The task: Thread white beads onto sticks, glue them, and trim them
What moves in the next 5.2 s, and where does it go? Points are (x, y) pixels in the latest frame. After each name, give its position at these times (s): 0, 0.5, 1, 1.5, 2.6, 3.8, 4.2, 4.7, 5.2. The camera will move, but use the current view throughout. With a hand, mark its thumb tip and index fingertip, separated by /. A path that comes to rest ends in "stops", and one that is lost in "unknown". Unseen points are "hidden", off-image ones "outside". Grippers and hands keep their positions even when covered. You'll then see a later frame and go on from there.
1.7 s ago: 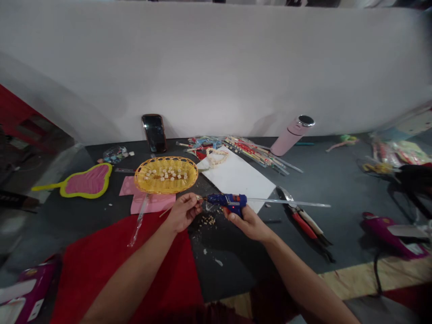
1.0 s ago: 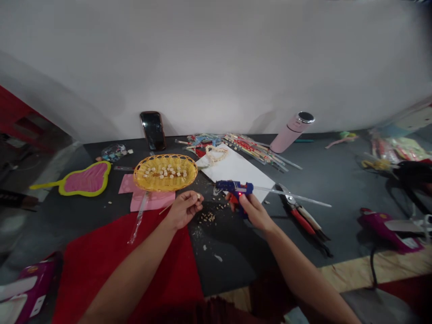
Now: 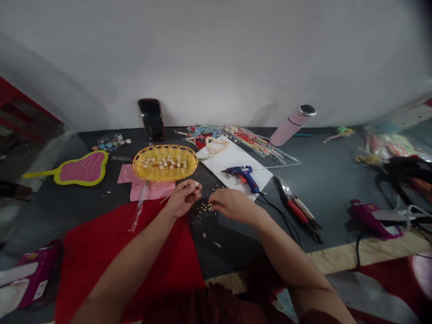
left hand: (196, 185)/(195, 187) (198, 186)/(195, 189) (199, 188)/(199, 190) (202, 189)/(201, 191) (202, 191)/(200, 194) (204, 195)/(199, 199) (204, 195)/(200, 199) (204, 193)/(203, 195) (202, 192)/(202, 193)
right hand: (215, 206)/(212, 205) (211, 209)/(208, 208) (210, 190)/(207, 192) (207, 191)/(205, 192) (207, 193)/(205, 195) (205, 199)/(201, 194) (205, 200)/(202, 195) (207, 197)/(203, 192) (211, 193)/(207, 182)

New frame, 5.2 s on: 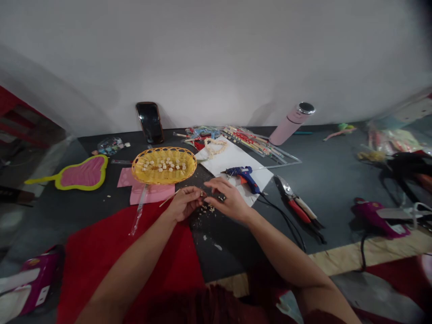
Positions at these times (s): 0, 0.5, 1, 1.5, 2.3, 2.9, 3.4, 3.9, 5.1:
blue hot glue gun: (244, 174) (245, 174) (246, 173) (250, 177) (232, 191) (231, 192) (232, 192) (231, 192) (241, 174)
right hand: (211, 196)/(206, 184) (250, 179)/(255, 177) (251, 183)/(252, 181) (244, 192)/(237, 188) (230, 204)/(226, 205) stops

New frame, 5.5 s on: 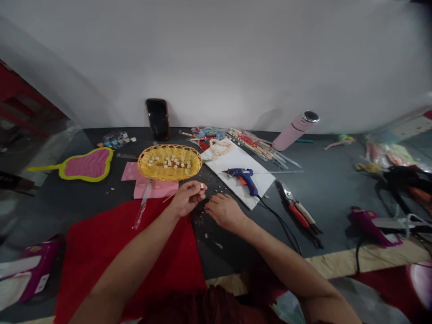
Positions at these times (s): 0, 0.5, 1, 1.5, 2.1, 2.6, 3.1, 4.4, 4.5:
right hand: (208, 210)/(209, 210) (211, 186)/(208, 189) (210, 188)/(206, 190) (210, 189)/(207, 191) (210, 190)/(207, 191) (212, 190)/(209, 189) (212, 190)/(211, 192) (209, 193)/(204, 189) (209, 193)/(205, 189)

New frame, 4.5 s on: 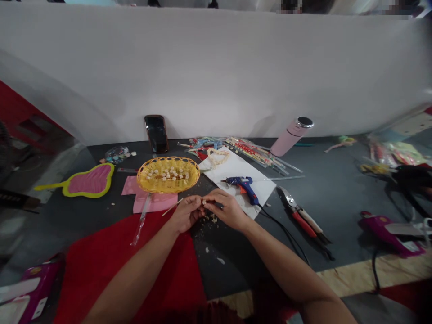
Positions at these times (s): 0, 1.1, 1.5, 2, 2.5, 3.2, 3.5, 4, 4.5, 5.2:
blue hot glue gun: (244, 184) (244, 184) (244, 184) (244, 184) (244, 184) (244, 184) (244, 185) (254, 180) (239, 201) (233, 204)
right hand: (206, 205)/(202, 201) (207, 206)/(203, 202) (207, 206)/(203, 202) (206, 207)/(202, 203) (206, 206)/(202, 204) (220, 198)/(213, 189) (250, 193)/(252, 188) (254, 192)/(253, 187) (233, 214)/(228, 209) (228, 215)/(225, 213)

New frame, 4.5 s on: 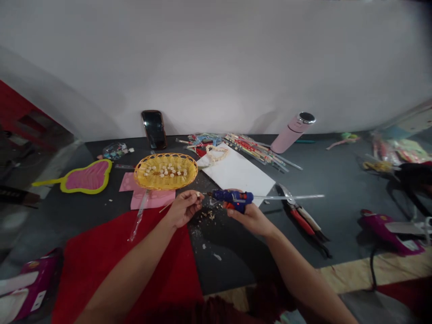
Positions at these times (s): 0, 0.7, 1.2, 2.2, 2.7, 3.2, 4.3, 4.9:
blue hot glue gun: (236, 198) (230, 201) (230, 202) (230, 202) (241, 179) stops
right hand: (229, 211)/(225, 206) (224, 212)/(222, 210) (225, 212)/(224, 212) (225, 213)/(224, 213) (240, 184)/(241, 184) unknown

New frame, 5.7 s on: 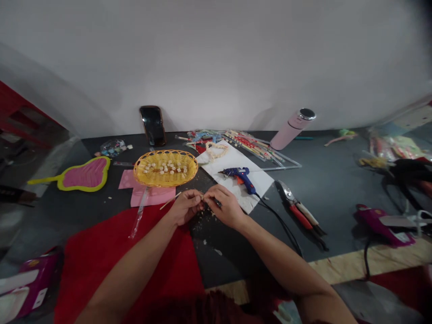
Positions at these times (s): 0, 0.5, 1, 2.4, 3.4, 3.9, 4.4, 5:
right hand: (208, 198)/(204, 200) (206, 202)/(204, 192) (207, 200)/(203, 195) (208, 199)/(206, 195) (207, 200)/(202, 189) (207, 201)/(203, 196) (206, 203)/(202, 195) (206, 202)/(202, 199)

